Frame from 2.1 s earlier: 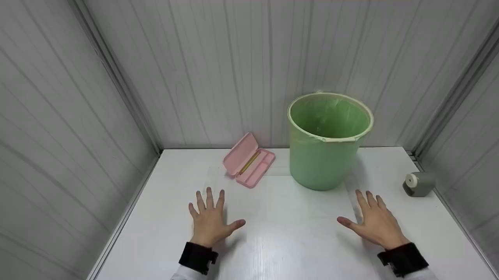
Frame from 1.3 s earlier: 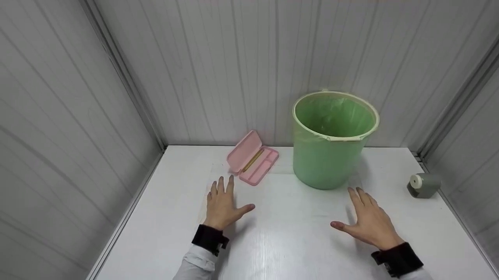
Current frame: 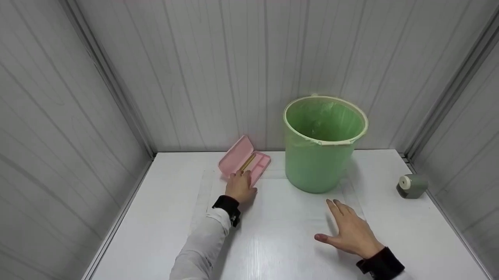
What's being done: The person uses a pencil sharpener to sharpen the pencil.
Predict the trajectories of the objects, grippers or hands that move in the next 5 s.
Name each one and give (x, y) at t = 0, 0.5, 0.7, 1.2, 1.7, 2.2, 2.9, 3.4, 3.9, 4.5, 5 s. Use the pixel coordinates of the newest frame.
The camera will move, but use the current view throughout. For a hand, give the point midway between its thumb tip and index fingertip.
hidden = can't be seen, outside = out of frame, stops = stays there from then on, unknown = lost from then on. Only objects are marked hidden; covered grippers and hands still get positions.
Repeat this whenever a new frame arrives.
pink pencil case: (246, 163) (245, 162) (244, 162) (243, 163) (244, 163) (255, 178) (276, 199) (284, 214) (286, 222) stops
yellow pencil: (246, 163) (245, 164) (246, 164) (244, 165) (246, 165) (258, 182) (278, 202) (285, 216) (286, 224) (286, 228) (287, 231)
left hand: (250, 179) (245, 183) (244, 185) (239, 183) (236, 186) (241, 204) (253, 220) (257, 233) (259, 239) stops
right hand: (320, 216) (317, 219) (315, 220) (312, 222) (311, 218) (312, 215) (308, 213) (302, 217) (302, 223) (304, 228) (302, 230)

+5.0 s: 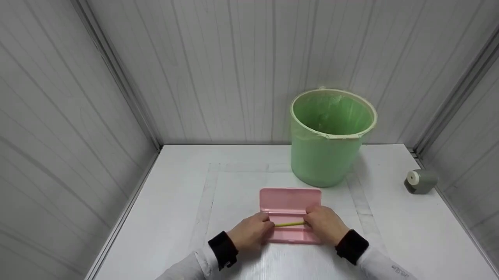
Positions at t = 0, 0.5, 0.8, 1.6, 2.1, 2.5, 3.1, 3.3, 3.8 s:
yellow pencil: (292, 224) (292, 218) (291, 210) (282, 199) (280, 196) (280, 197) (273, 202) stops
left hand: (263, 234) (268, 228) (270, 223) (284, 204) (281, 200) (278, 201) (271, 205) (269, 206) (267, 209)
right hand: (307, 223) (306, 220) (302, 217) (287, 212) (285, 213) (293, 210) (315, 193) (327, 185) (348, 173)

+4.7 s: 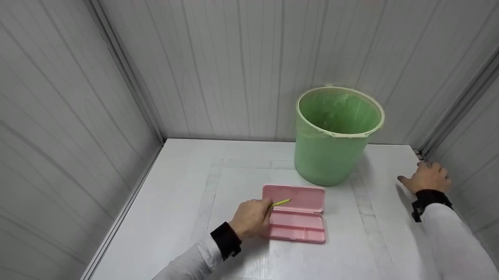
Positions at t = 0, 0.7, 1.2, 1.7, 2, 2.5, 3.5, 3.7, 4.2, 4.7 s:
yellow pencil: (273, 205) (273, 208) (273, 209) (272, 208) (272, 207) (273, 207) (283, 212) (286, 213) (293, 214) (301, 213)
gray-green crank pencil sharpener: hidden (424, 181) (423, 181) (412, 178) (397, 176) (372, 189) (349, 218) stops
left hand: (268, 208) (269, 211) (269, 212) (268, 211) (268, 211) (269, 211) (279, 215) (281, 216) (285, 217) (292, 217)
right hand: (406, 171) (414, 179) (414, 178) (401, 173) (383, 171) (356, 187) (333, 221) (331, 222) (338, 223) (338, 224)

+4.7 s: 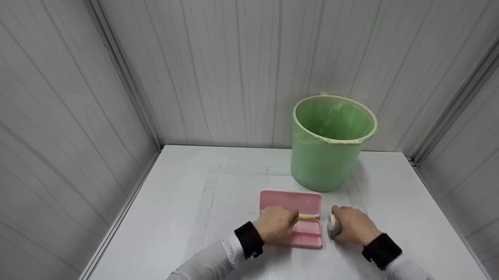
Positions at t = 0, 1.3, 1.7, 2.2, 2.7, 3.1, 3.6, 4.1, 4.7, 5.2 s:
yellow pencil: (298, 219) (313, 221) (315, 220) (316, 221) (316, 221) (316, 221) (315, 221) (315, 219) (311, 218) (307, 217)
left hand: (289, 222) (307, 224) (309, 224) (310, 224) (313, 224) (315, 224) (316, 224) (315, 223) (339, 216) (333, 229)
right hand: (335, 230) (334, 230) (334, 230) (334, 230) (334, 229) (334, 229) (334, 229) (330, 225) (331, 221) (344, 239)

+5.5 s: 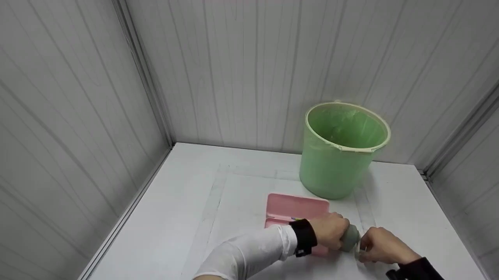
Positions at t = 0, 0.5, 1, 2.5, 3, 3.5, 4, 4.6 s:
right hand: (360, 257) (361, 258) (363, 238) (356, 243) (359, 247) (357, 251) stops

